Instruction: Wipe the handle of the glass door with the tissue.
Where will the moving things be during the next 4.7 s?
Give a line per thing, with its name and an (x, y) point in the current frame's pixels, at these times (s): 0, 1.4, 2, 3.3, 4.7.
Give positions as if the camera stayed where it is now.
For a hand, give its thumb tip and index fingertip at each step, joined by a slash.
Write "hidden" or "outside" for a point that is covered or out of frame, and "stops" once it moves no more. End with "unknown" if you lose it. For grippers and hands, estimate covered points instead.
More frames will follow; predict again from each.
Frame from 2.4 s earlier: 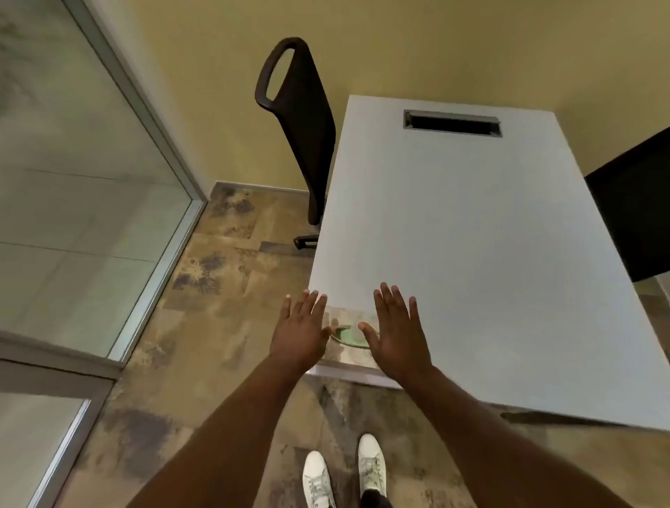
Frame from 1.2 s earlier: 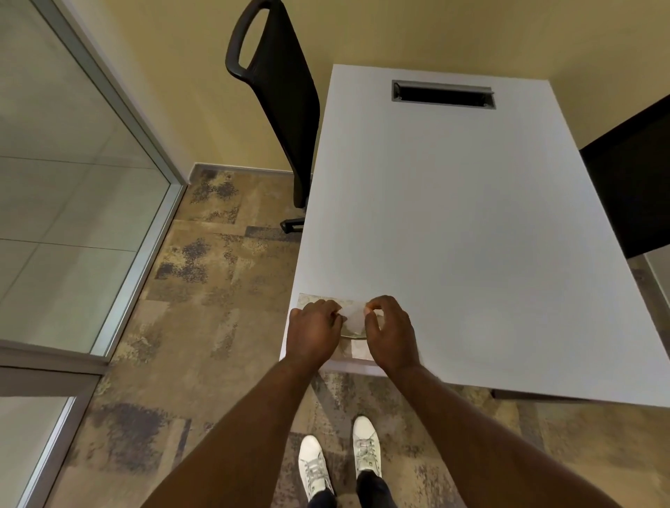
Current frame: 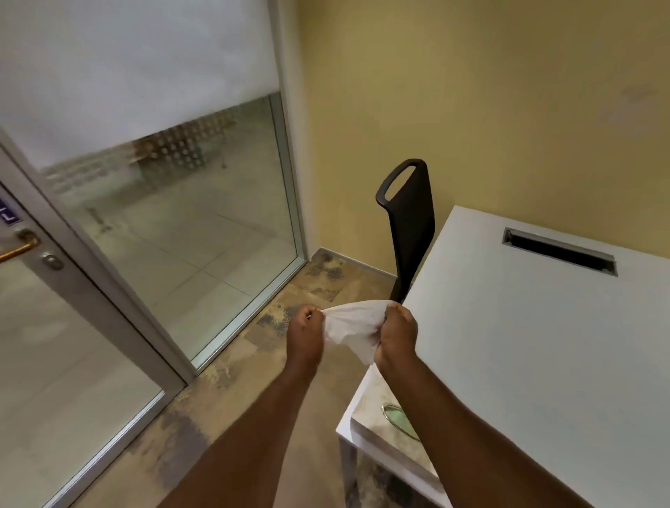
white paper tissue: (355, 324) outside outside outside (8, 233)
left hand: (320, 314)/(324, 322) outside outside outside outside
right hand: (390, 309)/(385, 303) outside outside outside/(2, 231) (10, 235)/(22, 233)

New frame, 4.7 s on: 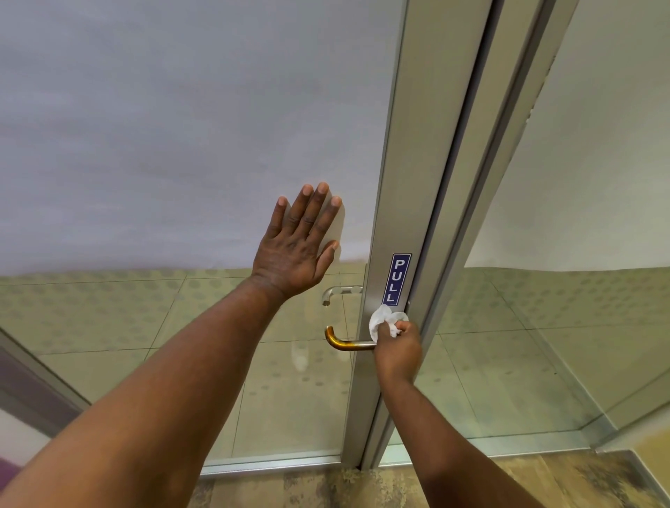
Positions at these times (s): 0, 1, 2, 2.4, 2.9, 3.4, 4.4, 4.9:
white paper tissue: (385, 323) (389, 328) (378, 333) (378, 338) (368, 341) (331, 340) (331, 345) (346, 349)
left hand: (334, 240)/(328, 193) (333, 240)/(328, 192) (334, 240)/(329, 192) (334, 240)/(329, 193) (334, 240)/(328, 193) (334, 239)/(329, 194) (331, 241)/(328, 194) (323, 258)/(329, 223)
right hand: (383, 324)/(393, 323) (386, 322)/(388, 325) (395, 345)/(388, 325) (391, 357)/(386, 334) (386, 373)/(376, 338) (349, 355)/(343, 334) (348, 375)/(340, 366) (362, 362)/(346, 349)

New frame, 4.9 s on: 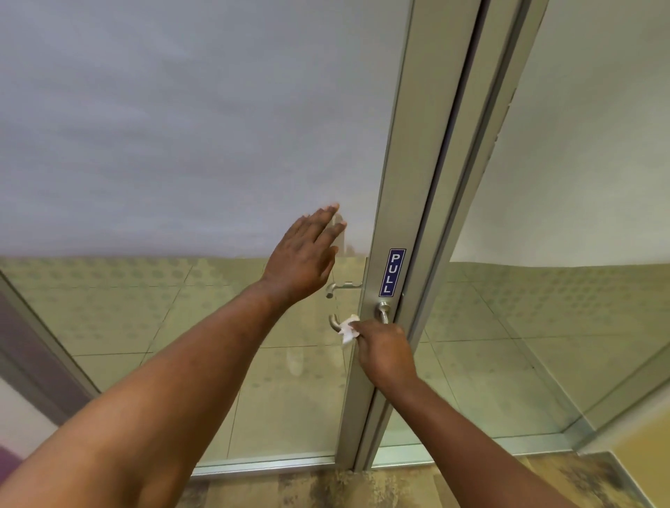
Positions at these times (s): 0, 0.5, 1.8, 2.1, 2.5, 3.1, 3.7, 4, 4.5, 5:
white paper tissue: (350, 329) (394, 286) (373, 282) (387, 291) (383, 290) (412, 295) (390, 309) (382, 311) (388, 320) (389, 322)
left hand: (333, 248)/(339, 219) (363, 281)/(365, 284) (352, 258)/(353, 254) (377, 278)/(378, 281) (368, 286)/(374, 284) (355, 247)/(357, 222) (339, 223)/(350, 187) stops
right hand: (363, 340)/(349, 328) (396, 287)/(389, 283) (392, 297)/(401, 280) (401, 266)/(404, 271) (401, 284)/(407, 274) (415, 304)/(420, 293) (391, 315)/(393, 311) (376, 320)/(376, 310) (394, 321)/(389, 315) (396, 327)/(389, 319)

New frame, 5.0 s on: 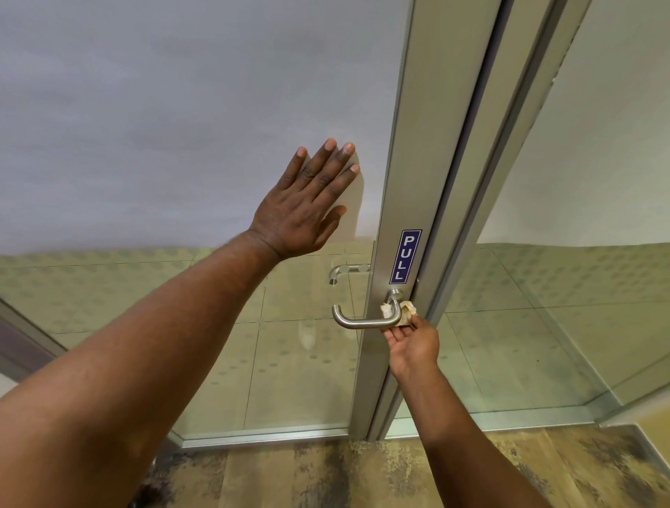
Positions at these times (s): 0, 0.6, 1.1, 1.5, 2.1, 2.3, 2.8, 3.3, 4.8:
white paper tissue: (401, 312) (383, 296) (403, 303) (402, 317) (396, 315) (401, 319) (387, 326) (350, 329) (400, 320)
right hand: (409, 318)/(401, 309) (380, 312)/(377, 296) (413, 303)/(407, 299) (407, 319)/(398, 311) (404, 321)/(391, 308) (409, 327)/(400, 314) (391, 329)/(392, 305) (360, 336)/(347, 322) (402, 322)/(395, 314)

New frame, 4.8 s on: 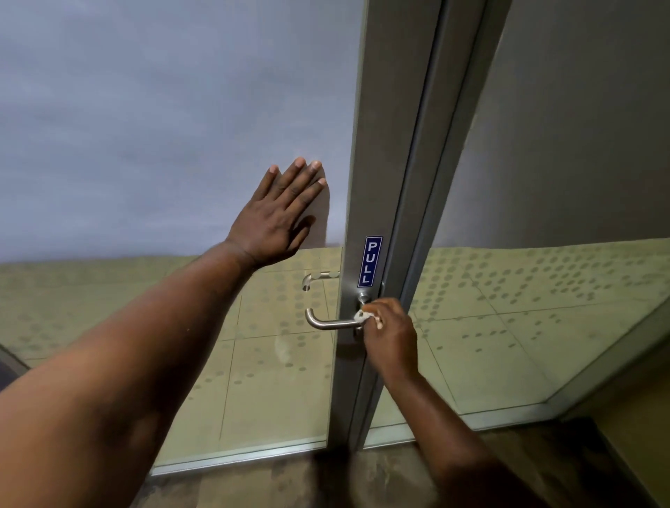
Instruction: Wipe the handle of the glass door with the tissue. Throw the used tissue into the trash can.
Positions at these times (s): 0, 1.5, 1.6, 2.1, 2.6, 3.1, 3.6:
white paper tissue: (367, 317) (192, 329) (147, 360) outside outside outside outside
left hand: (309, 215)/(317, 172) (153, 337)/(168, 323) (119, 358)/(124, 341) outside outside outside outside
right hand: (369, 320)/(363, 312) (233, 343)/(207, 338) (205, 380)/(162, 384) outside outside outside outside

